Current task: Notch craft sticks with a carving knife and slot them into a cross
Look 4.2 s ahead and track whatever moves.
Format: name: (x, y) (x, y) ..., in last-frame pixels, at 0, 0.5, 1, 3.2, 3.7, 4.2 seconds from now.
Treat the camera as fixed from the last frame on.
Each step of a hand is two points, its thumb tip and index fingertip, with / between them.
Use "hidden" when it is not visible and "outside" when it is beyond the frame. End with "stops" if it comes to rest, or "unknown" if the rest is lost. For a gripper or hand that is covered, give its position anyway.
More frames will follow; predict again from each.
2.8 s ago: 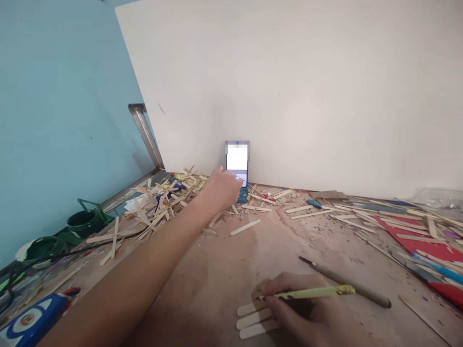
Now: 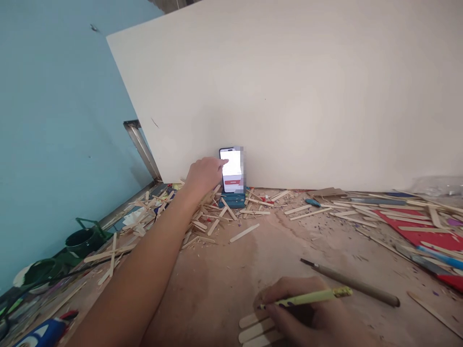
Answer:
yellow-green pencil with purple spots: (307, 299) (307, 301) (306, 301) (311, 291) (311, 294) (304, 287)
left hand: (226, 175)/(222, 167) (231, 187)/(230, 178) (235, 188)/(233, 179) outside (234, 337)/(254, 342) (246, 332)/(250, 343)
right hand: (263, 303)/(256, 313) (262, 307)/(257, 317) (264, 307)/(257, 317) (264, 289)/(259, 301) (263, 293)/(262, 299) (266, 301)/(266, 308)

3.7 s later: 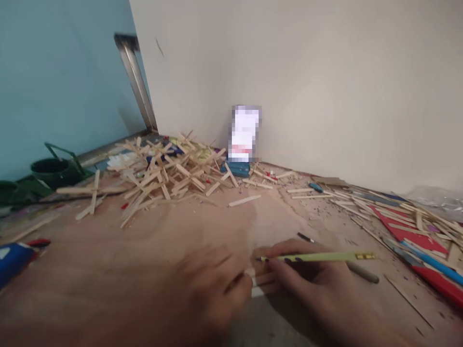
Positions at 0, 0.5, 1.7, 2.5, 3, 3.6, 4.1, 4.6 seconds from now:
yellow-green pencil with purple spots: (317, 257) (315, 250) (311, 250) (318, 254) (318, 260) (313, 256) stops
left hand: (229, 282)/(247, 288) (243, 280)/(243, 289) (240, 286)/(249, 290) (239, 284)/(249, 289) (239, 284)/(251, 287) (237, 285)/(243, 298) stops
right hand: (266, 250)/(260, 255) (268, 257)/(266, 263) (261, 259)/(261, 265) (265, 248)/(262, 250) (263, 261)/(260, 266) (262, 262)/(259, 268) stops

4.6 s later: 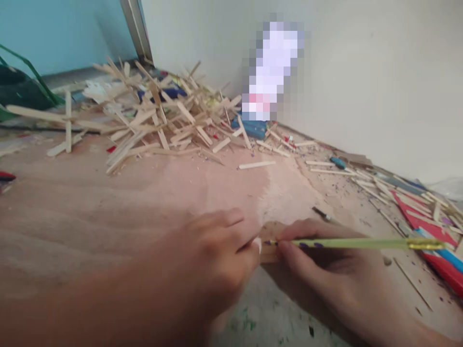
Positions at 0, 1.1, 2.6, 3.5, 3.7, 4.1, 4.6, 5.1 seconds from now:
left hand: (245, 262)/(253, 274) (248, 256)/(244, 278) (246, 261)/(248, 272) (243, 259)/(241, 279) (240, 260)/(240, 281) (248, 258)/(244, 276) stops

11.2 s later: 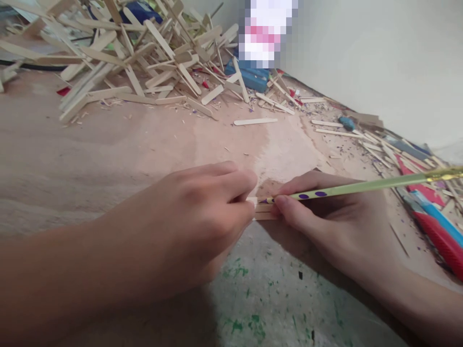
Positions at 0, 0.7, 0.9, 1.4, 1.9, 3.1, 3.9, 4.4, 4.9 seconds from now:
yellow-green pencil with purple spots: (362, 187) (366, 184) (365, 187) (379, 184) (355, 188) (394, 179) (389, 198) (385, 210) (377, 203)
left hand: (241, 211)/(242, 227) (242, 214)/(243, 229) (244, 213)/(244, 226) (248, 216)/(249, 225) (249, 215)/(245, 226) (251, 199)/(248, 212) (254, 217)/(237, 219) (253, 215)/(242, 231) (250, 216)/(249, 226)
right hand: (275, 195)/(276, 202) (279, 196)/(279, 201) (276, 195)/(275, 201) (287, 191)/(287, 199) (297, 198)/(285, 201) (334, 176)/(320, 189) (157, 124)/(157, 170) (297, 205)/(287, 211) (287, 200)/(282, 210)

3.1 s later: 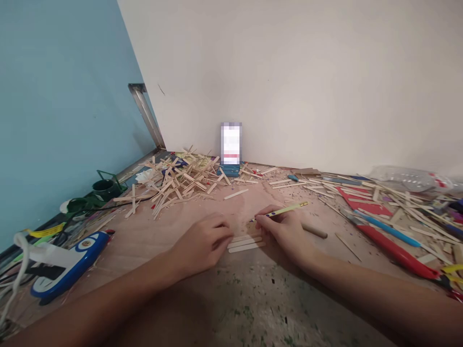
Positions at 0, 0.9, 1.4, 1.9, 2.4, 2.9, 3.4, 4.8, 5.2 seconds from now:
yellow-green pencil with purple spots: (280, 211) (279, 220) (279, 225) (273, 223) (268, 224) stops
left hand: (231, 235)/(233, 243) (238, 246)/(231, 251) (234, 243)/(233, 255) (232, 244)/(236, 252) (231, 245)/(235, 252) (230, 245)/(236, 251) (228, 244)/(234, 254) (224, 245)/(229, 258) (226, 242)/(228, 257)
right hand: (256, 216)/(258, 223) (191, 213)/(191, 230) (249, 232)/(246, 237) stops

